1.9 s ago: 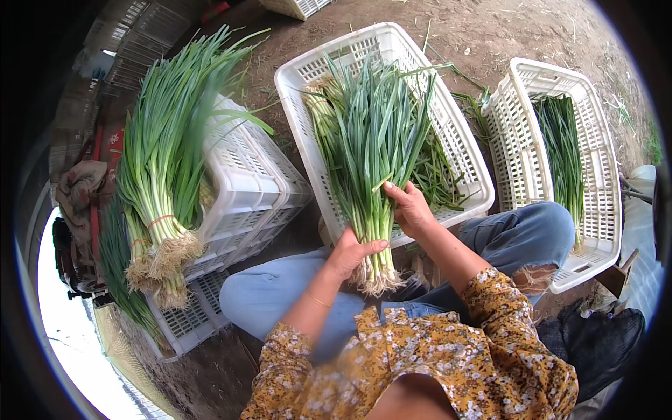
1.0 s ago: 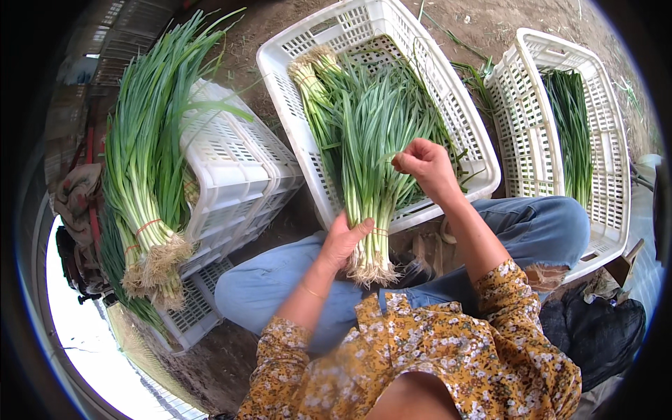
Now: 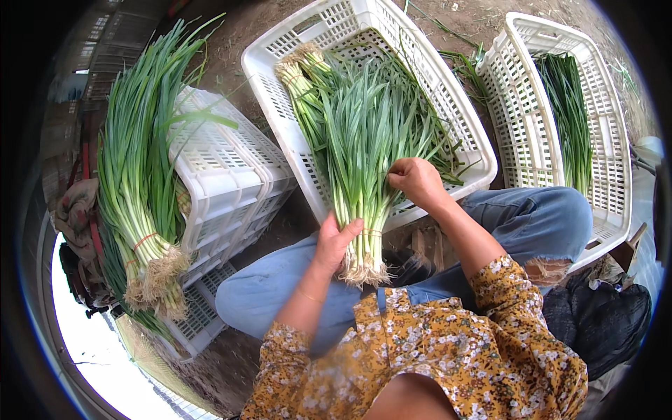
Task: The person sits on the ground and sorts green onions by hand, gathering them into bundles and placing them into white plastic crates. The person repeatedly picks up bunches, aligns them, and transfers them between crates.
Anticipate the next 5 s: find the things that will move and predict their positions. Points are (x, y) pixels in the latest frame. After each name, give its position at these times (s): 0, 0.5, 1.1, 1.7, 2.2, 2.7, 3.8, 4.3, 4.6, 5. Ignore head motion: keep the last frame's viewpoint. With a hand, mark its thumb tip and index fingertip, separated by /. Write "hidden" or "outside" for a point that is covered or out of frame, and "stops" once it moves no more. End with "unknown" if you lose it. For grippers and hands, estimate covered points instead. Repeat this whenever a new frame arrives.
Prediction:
banded bunch of green onions: (364, 168) (359, 169) (362, 167) (365, 167) (361, 170) (366, 171) (368, 169) (379, 167) stops
left hand: (361, 220)/(358, 204) (349, 216)/(355, 205) (359, 217)/(362, 203) (362, 220)/(357, 206) (357, 216)/(360, 202) (360, 210)/(365, 197) (376, 204)/(374, 190) (386, 207)/(361, 195) (390, 210)/(369, 194) (391, 210)/(362, 195)
right hand: (391, 179)/(394, 174) (375, 191)/(376, 183) (372, 178)/(364, 175) (368, 179)/(372, 174) (366, 181)/(366, 182) (380, 216)/(379, 211) (418, 323)/(424, 320) (383, 269)/(397, 259) (396, 259)/(405, 257) (386, 238)/(389, 229)

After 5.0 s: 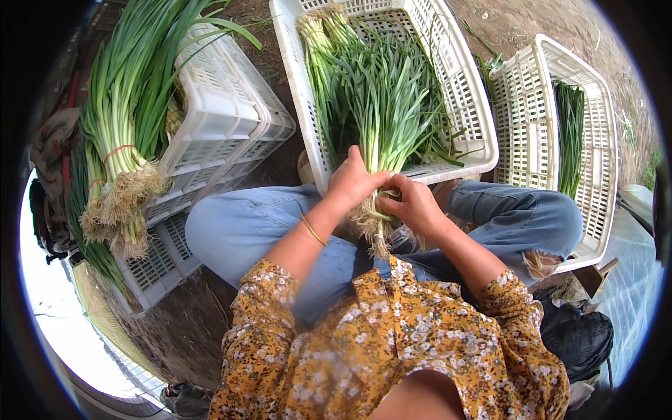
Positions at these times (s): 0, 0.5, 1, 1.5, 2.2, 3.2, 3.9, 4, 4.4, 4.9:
banded bunch of green onions: (386, 130) (385, 128) (388, 126) (379, 133) (358, 140) (353, 119) (320, 110) (337, 111) (356, 105) (361, 119)
left hand: (391, 174)/(361, 156) (386, 170)/(362, 155) (387, 166)/(368, 154) (370, 189)/(366, 158) (326, 221)/(324, 180) (322, 196)/(332, 166) (280, 176)/(313, 170) (297, 179)/(331, 176) (354, 188)/(362, 180) (359, 185)/(365, 176)
right hand: (384, 200)/(387, 192) (396, 236)/(399, 235) (368, 232)/(381, 237) (424, 115)/(424, 113) (441, 78)/(436, 74) (465, 50)/(458, 51) (373, 126)/(360, 129) (370, 120)/(341, 118) (375, 114)/(373, 111) (374, 131)/(374, 139)

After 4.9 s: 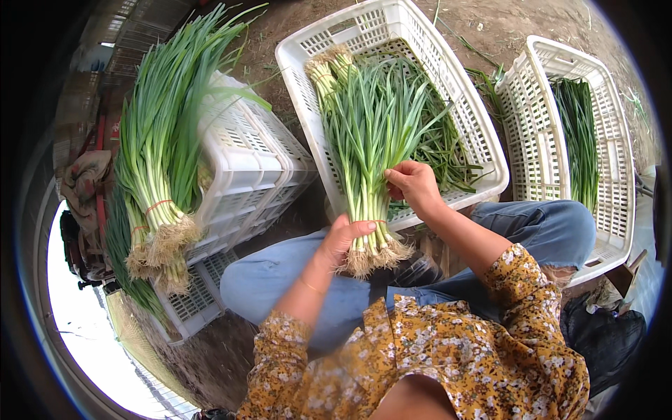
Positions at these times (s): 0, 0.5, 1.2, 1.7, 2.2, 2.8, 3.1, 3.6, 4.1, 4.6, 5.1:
banded bunch of green onions: (370, 163) (369, 164) (374, 159) (365, 160) (371, 159) (381, 166) (379, 171) (380, 170) stops
left hand: (373, 225)/(381, 215) (372, 220)/(382, 211) (369, 222)/(379, 212) (364, 219)/(377, 214) (370, 224)/(379, 216) (383, 235)/(390, 225) (381, 231)/(390, 224) (379, 221)/(385, 214) (387, 202)/(357, 186) (381, 201)/(363, 184) (383, 198)/(365, 182)
right hand: (383, 172)/(385, 179) (420, 216)/(424, 221) (387, 234)/(391, 234) (389, 265)/(395, 257) (384, 259)/(388, 253) (400, 165)/(404, 173) (402, 160)/(407, 166) (438, 177)/(441, 175) (405, 186)/(412, 186) (393, 169)/(397, 174) (400, 218)/(396, 216)

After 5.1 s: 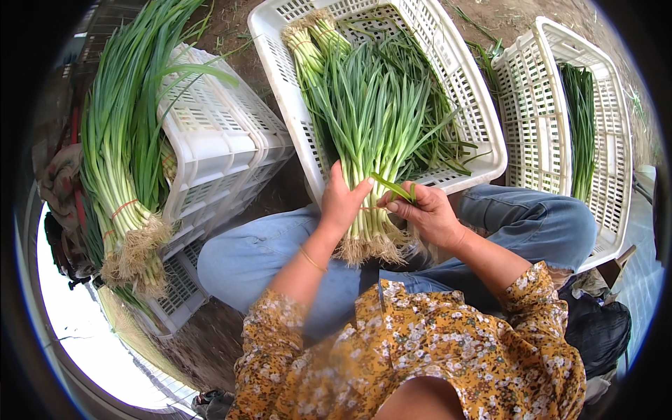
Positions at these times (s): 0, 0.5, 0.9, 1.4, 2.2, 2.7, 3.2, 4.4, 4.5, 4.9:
left hand: (370, 178)/(350, 160) (372, 184)/(360, 165) (380, 183)/(354, 163) (362, 180)/(366, 167) (361, 189)/(359, 169) (357, 187)/(361, 170) (354, 180)/(362, 166) (353, 195)/(353, 177) (354, 195)/(354, 176) (358, 200)/(352, 180)
right hand: (390, 204)/(385, 201) (419, 214)/(417, 205) (388, 238)/(402, 225) (412, 208)/(416, 202) (380, 132)/(378, 132) (386, 118)/(388, 126) (393, 260)/(391, 251) (390, 159)/(391, 152) (402, 143)/(402, 139) (429, 127)/(427, 113)

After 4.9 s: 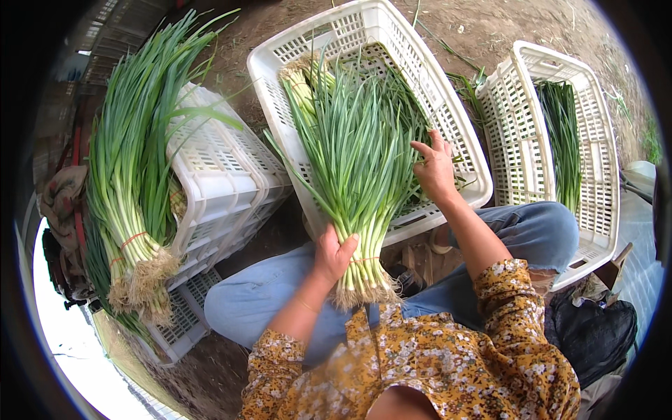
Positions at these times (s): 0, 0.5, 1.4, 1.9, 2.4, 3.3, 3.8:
left hand: (354, 235)/(348, 216) (341, 227)/(346, 212) (356, 233)/(347, 213) (359, 233)/(348, 210) (362, 234)/(351, 205) (370, 250)/(354, 198) (370, 248)/(355, 198)
right hand: (418, 163)/(415, 150) (402, 178)/(402, 174) (389, 159)/(396, 157) (411, 153)/(418, 165) (410, 169)/(410, 163) (404, 146)/(395, 125) (391, 178)/(392, 171)

